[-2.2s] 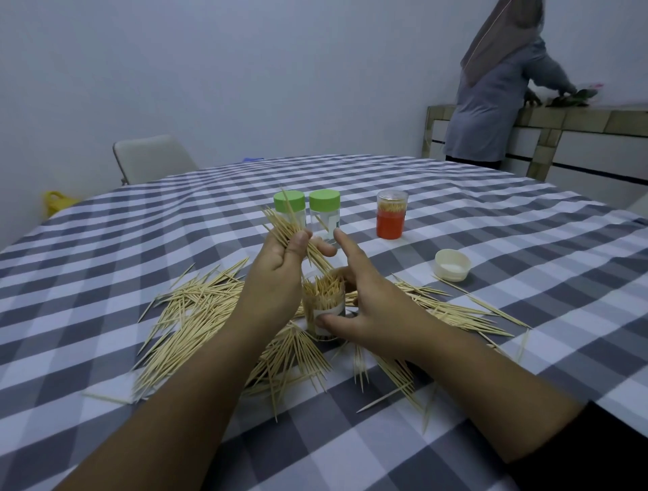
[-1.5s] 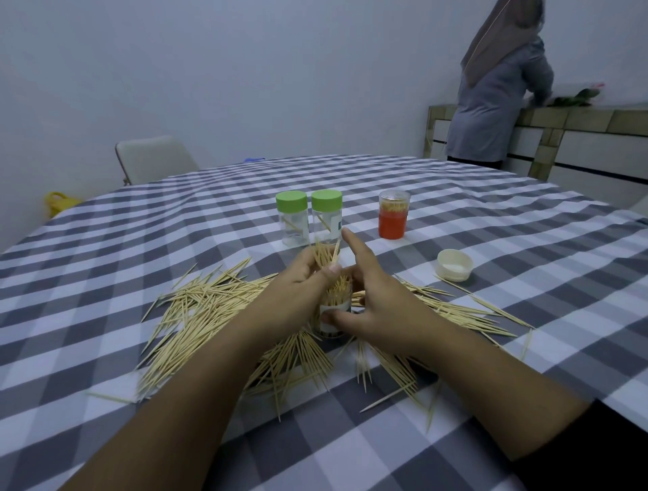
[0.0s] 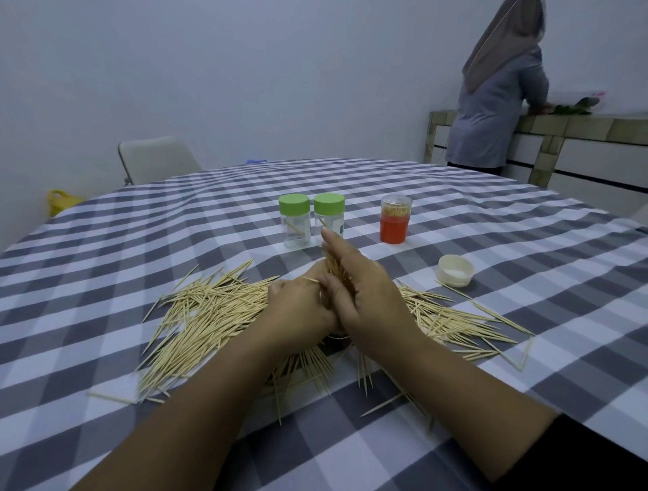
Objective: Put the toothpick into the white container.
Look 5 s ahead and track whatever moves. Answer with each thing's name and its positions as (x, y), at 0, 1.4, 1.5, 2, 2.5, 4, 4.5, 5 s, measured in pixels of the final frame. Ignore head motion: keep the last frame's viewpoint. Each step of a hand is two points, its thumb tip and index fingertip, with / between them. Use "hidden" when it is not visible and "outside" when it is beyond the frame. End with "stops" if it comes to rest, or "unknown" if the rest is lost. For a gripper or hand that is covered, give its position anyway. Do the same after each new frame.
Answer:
white toothpick container: (337, 319) (334, 304) (332, 304) (333, 303) (334, 302) (331, 297) (330, 296) (337, 299)
bunch of toothpicks: hidden hidden hidden hidden hidden hidden (380, 267) (388, 243)
left hand: (346, 308)/(350, 274) (350, 292)/(335, 276) (354, 291)/(336, 276) (340, 296)/(347, 283) (365, 298)/(337, 276) (352, 289)/(328, 260) (350, 287)/(326, 259) (360, 293)/(332, 259)
right hand: (323, 275)/(318, 224) (338, 260)/(323, 248) (333, 269)/(319, 247) (321, 291)/(298, 262) (355, 258)/(329, 263) (375, 306)/(374, 286) (391, 291)/(385, 274) (381, 243)/(372, 241)

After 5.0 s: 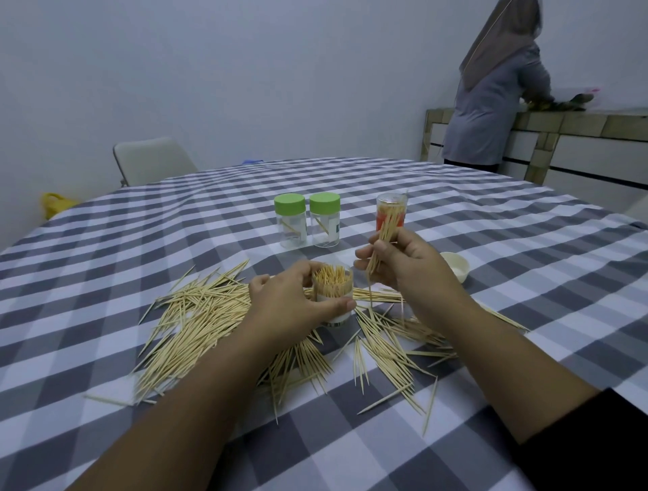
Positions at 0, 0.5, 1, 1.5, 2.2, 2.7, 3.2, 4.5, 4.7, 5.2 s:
bunch of toothpicks: (383, 241) (373, 231) (343, 270) hidden hidden hidden hidden hidden hidden hidden
bunch of toothpicks: hidden hidden hidden hidden hidden hidden hidden (365, 290) (371, 274) (388, 232)
left hand: (356, 292)/(327, 258) (364, 295)/(339, 261) (365, 294)/(341, 263) (355, 293)/(343, 265) (361, 294)/(340, 264) (359, 296)/(332, 261) (355, 289)/(332, 267) (355, 288)/(331, 261) (353, 287)/(329, 262) (370, 302)/(342, 267)
right hand: (376, 241)/(366, 239) (365, 235)/(355, 236) (345, 253)/(331, 244) (341, 258)/(326, 225) (358, 241)/(335, 247) (425, 298)/(410, 303) (351, 320)/(383, 322) (376, 304)/(375, 282) (386, 289)/(381, 272) (387, 227)/(374, 226)

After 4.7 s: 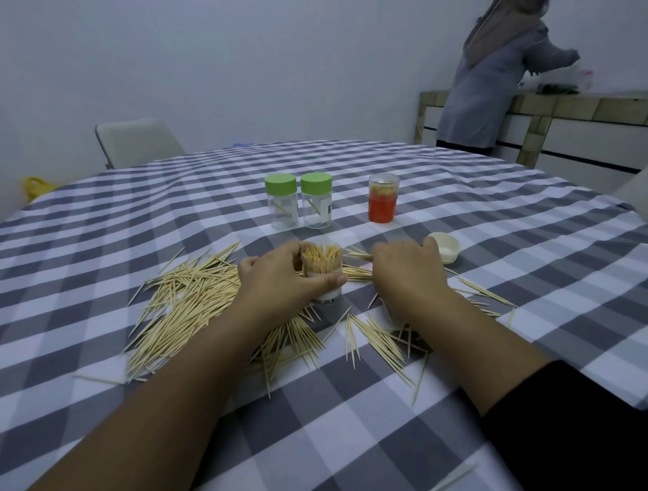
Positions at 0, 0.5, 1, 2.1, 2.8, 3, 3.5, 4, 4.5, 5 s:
white toothpick container: (323, 276) (334, 282) (338, 284) (336, 283) (337, 284) (336, 284) (338, 284) (348, 299) (354, 319) (356, 317)
bunch of toothpicks: (362, 254) (379, 211) (355, 220) (340, 250) hidden hidden hidden hidden hidden hidden
single toothpick: (453, 478) (453, 478) (453, 478) (453, 478) (453, 478) (453, 478) (453, 478) (453, 478) (453, 478) (420, 462)
left hand: (345, 266)/(321, 241) (362, 280)/(334, 247) (365, 280)/(341, 251) (351, 272)/(336, 255) (353, 277)/(347, 245) (356, 276)/(343, 249) (359, 287)/(348, 255) (364, 318)/(354, 275) (379, 336)/(347, 281) (390, 325)/(348, 275)
right hand: (378, 268)/(373, 252) (379, 206)/(366, 205) (353, 217)/(337, 224) (325, 243)/(320, 207) (330, 238)/(323, 222) (327, 245)/(315, 226) (324, 250)/(321, 210) (341, 256)/(334, 230) (427, 418)/(443, 416) (430, 448)/(439, 451)

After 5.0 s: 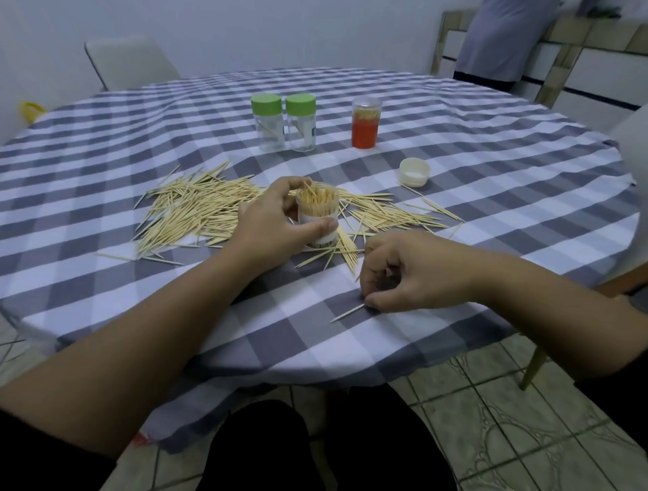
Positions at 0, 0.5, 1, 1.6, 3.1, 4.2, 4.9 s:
white toothpick container: (318, 217) (313, 199) stops
bunch of toothpicks: hidden (343, 244) (344, 231) (339, 212) (315, 158) (308, 177) hidden
left hand: (342, 221)/(315, 184) (337, 201)/(313, 169) (332, 201)/(308, 169) (329, 198)/(304, 166) (327, 193)/(306, 156) (323, 196)/(321, 178) (329, 197)/(312, 167)
right hand: (359, 304)/(364, 304) (353, 252)/(359, 255) (326, 247)/(351, 239) (346, 218)/(348, 212) (313, 154)/(305, 135) (308, 156)/(296, 145) (363, 178)/(355, 175)

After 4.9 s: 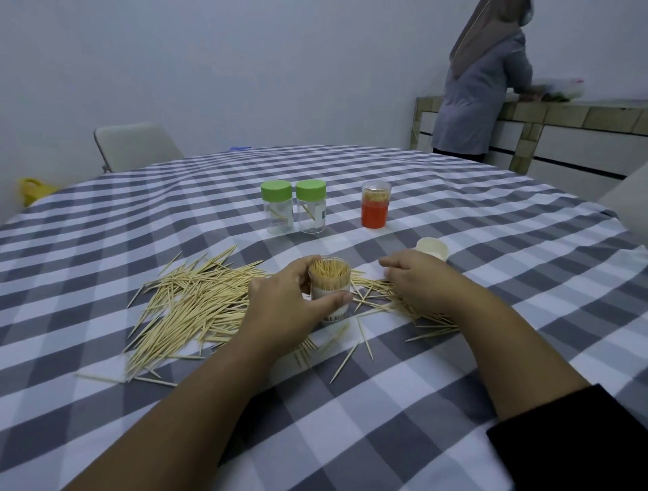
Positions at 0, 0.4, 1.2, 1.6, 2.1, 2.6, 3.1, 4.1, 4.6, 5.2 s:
white lid: (432, 249) (432, 249) (432, 249) (432, 249) (432, 249) (432, 249) (432, 249) (431, 248) (361, 267) (327, 257)
bunch of toothpicks: hidden (387, 289) (383, 254) (384, 234) (349, 244) (330, 270) hidden hidden hidden hidden
left hand: (355, 293)/(330, 255) (353, 292)/(328, 255) (352, 292)/(326, 254) (350, 291)/(327, 254) (357, 293)/(337, 256) (352, 288)/(340, 265) (337, 280)/(337, 270) (348, 295)/(326, 248) (352, 297)/(325, 248) (345, 289)/(330, 258)
right hand: (384, 265)/(373, 260) (386, 300)/(385, 285) (398, 278)/(391, 268) (379, 226)/(368, 227) (342, 237)/(331, 239) (331, 243)/(314, 224) (315, 260)/(306, 227) (407, 253)/(427, 254) (348, 286)/(344, 236) (315, 272)/(315, 244)

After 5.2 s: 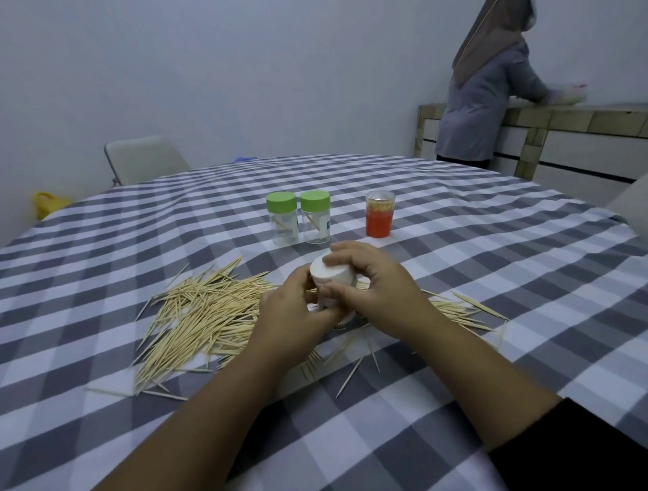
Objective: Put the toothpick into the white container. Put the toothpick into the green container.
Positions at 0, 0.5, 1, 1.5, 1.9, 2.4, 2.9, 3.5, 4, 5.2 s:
white toothpick container: (335, 300) (339, 302) (343, 306) (342, 304) (343, 307) (343, 303) (354, 226) (346, 216) stops
white lid: (332, 269) (339, 268) (342, 272) (343, 271) (342, 274) (342, 272) (353, 201) (346, 195) stops
clear container with green lid: (316, 217) (316, 217) (316, 217) (316, 217) (316, 217) (316, 217) (316, 217) (319, 212) (322, 282) (332, 293)
left hand: (350, 301)/(335, 269) (351, 308)/(335, 261) (345, 307)/(325, 254) (353, 304)/(325, 253) (347, 306)/(318, 251) (358, 312)/(333, 277) (335, 208)/(320, 177) (331, 204)/(311, 177) (341, 281)/(310, 232) (350, 303)/(309, 255)
right hand: (320, 284)/(320, 255) (338, 288)/(332, 265) (318, 287)/(343, 220) (324, 282)/(378, 198) (322, 283)/(368, 202) (326, 285)/(337, 218) (356, 216)/(336, 180) (361, 200)/(338, 180) (306, 270)/(314, 229) (304, 285)/(313, 255)

